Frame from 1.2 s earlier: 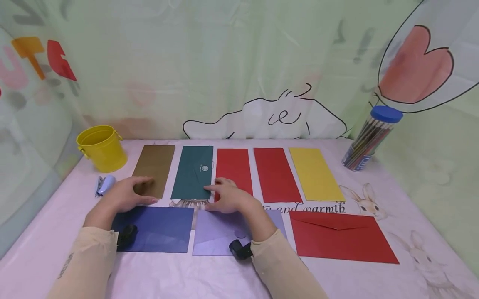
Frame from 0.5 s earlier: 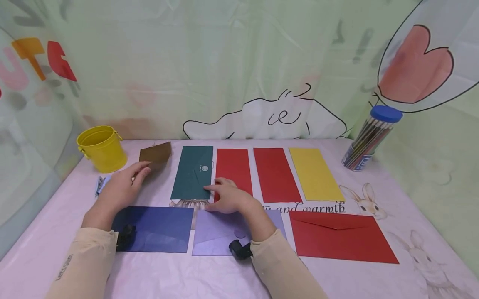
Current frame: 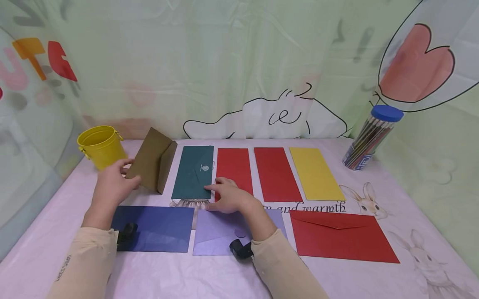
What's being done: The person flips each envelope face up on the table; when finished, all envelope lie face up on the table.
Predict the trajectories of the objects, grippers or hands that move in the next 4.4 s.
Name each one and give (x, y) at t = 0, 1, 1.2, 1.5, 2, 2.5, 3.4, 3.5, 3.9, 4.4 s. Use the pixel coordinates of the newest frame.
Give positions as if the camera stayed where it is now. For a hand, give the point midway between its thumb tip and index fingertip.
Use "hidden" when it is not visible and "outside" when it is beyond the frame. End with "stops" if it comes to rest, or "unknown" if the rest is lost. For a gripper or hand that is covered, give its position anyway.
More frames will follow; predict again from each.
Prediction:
brown envelope: (152, 161) (157, 168) stops
red envelope: (277, 174) (277, 174) (277, 174) (277, 174) (277, 174) (277, 174) (277, 174) (277, 177) (271, 154) (265, 162)
left hand: (149, 169) (152, 185) (152, 186) (156, 185) (192, 173) (268, 184) (284, 203) (285, 202) (279, 168) (274, 167)
right hand: (217, 197) (217, 198) (218, 198) (217, 198) (223, 188) (295, 181) (316, 188) stops

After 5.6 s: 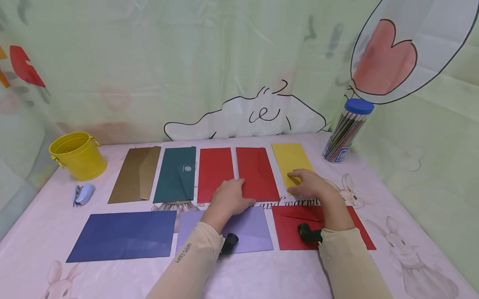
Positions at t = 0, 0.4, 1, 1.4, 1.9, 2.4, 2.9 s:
yellow envelope: (295, 168) (295, 168) (295, 168) (295, 168) (295, 168) (295, 155) (296, 166)
left hand: (260, 189) (262, 191) (291, 189) (317, 191) (312, 191) (304, 167) (300, 178)
right hand: (298, 182) (298, 182) (313, 180) (326, 180) (331, 170) (320, 168) (315, 181)

